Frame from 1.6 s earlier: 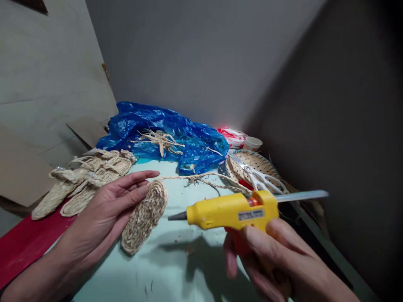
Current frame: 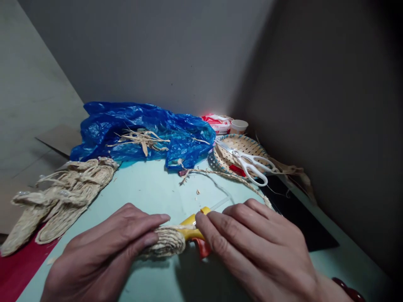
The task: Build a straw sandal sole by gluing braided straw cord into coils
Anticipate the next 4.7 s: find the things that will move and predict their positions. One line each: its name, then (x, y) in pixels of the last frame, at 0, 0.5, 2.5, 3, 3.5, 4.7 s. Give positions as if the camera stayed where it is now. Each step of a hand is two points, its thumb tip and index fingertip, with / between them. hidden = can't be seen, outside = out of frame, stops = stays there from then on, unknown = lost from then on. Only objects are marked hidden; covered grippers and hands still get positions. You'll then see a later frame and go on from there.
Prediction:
coiled straw sandal sole: (164, 242) (162, 238) (157, 248) (162, 255) (158, 279) (173, 271)
braided straw cord: (242, 181) (244, 189) (235, 199) (234, 201) (234, 214) (232, 205)
left hand: (156, 234)/(170, 220) (160, 230)/(163, 219) (152, 211)/(143, 195) (162, 218)/(154, 199) (170, 220)/(164, 208) (137, 203)/(132, 195)
right hand: (223, 241)/(196, 222) (206, 231)/(193, 220) (199, 240)/(185, 210) (197, 238)/(183, 210) (181, 255)/(167, 247) (185, 256)/(179, 218)

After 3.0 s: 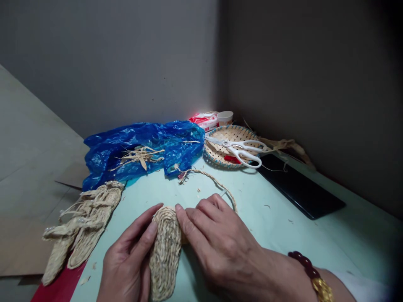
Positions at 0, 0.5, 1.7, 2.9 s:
coiled straw sandal sole: (165, 252) (167, 273) (178, 263) (160, 266)
braided straw cord: (224, 189) (229, 201) (226, 194) (194, 203)
left hand: (161, 220)/(155, 206) (167, 220)/(164, 211) (133, 211)/(131, 207) (164, 218)/(163, 208)
right hand: (190, 229)/(176, 208) (185, 249)/(172, 244) (187, 249)/(177, 216) (209, 199)/(201, 207)

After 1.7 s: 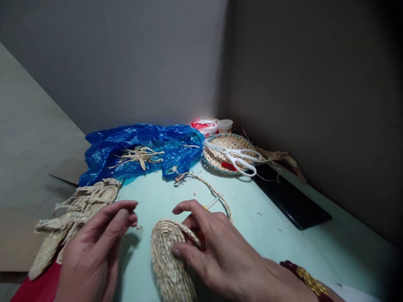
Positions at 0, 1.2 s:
coiled straw sandal sole: (170, 262) (152, 265)
braided straw cord: (220, 198) (189, 205)
left hand: (131, 207)/(129, 204) (159, 218)/(159, 208)
right hand: (179, 248)/(172, 217) (204, 202)/(196, 209)

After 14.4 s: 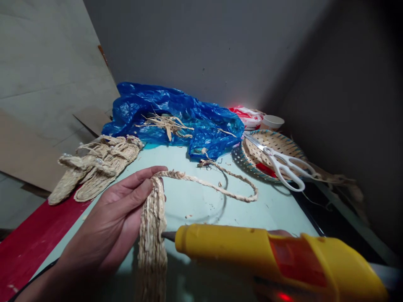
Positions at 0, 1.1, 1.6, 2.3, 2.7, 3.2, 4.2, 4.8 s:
coiled straw sandal sole: (152, 239) (148, 240) (136, 230) (155, 243) (159, 245) (162, 247) (166, 257) (164, 249)
braided straw cord: (242, 198) (242, 198) (242, 198) (247, 184) (280, 192) (278, 211) (264, 218) (255, 214)
left hand: (167, 185)/(161, 168) (160, 178)/(160, 169) (138, 165)/(143, 158) (160, 196)/(169, 188) (167, 199)/(170, 193) (169, 202)/(169, 192) (181, 202)/(171, 191) (170, 188)/(166, 184)

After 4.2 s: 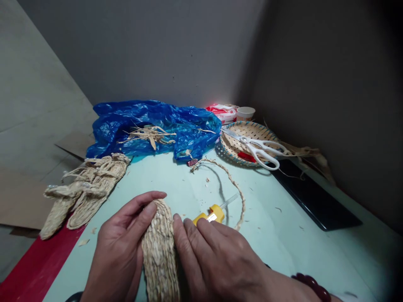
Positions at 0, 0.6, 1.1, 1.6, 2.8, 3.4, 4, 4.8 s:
coiled straw sandal sole: (160, 252) (158, 246) (165, 242) (168, 245) (177, 230) (181, 227) (179, 257) (180, 267)
braided straw cord: (242, 198) (235, 196) (228, 190) (224, 185) (229, 179) (224, 176) (225, 182) (226, 163)
left hand: (165, 200)/(159, 195) (154, 191)/(152, 189) (156, 192)/(159, 186) (156, 197)/(161, 195) (116, 179)/(116, 177) (128, 183)/(136, 184) (176, 213)/(178, 220) (176, 225)/(178, 235)
right hand: (188, 239)/(175, 220) (174, 249)/(173, 217) (195, 240)/(178, 218) (188, 242)/(181, 248) (200, 227)/(194, 240) (198, 216)/(203, 233) (188, 237)/(182, 247) (200, 217)/(185, 220)

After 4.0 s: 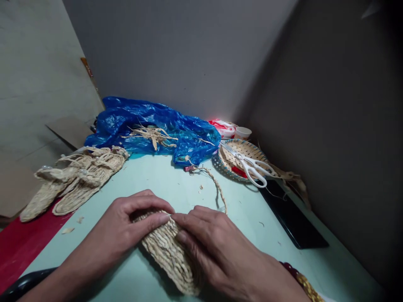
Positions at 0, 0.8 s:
coiled straw sandal sole: (170, 252) (169, 262)
braided straw cord: (220, 190) (222, 172)
left hand: (173, 210)/(173, 218) (171, 223)/(170, 233)
right hand: (181, 235)/(173, 244) (194, 218)/(180, 218)

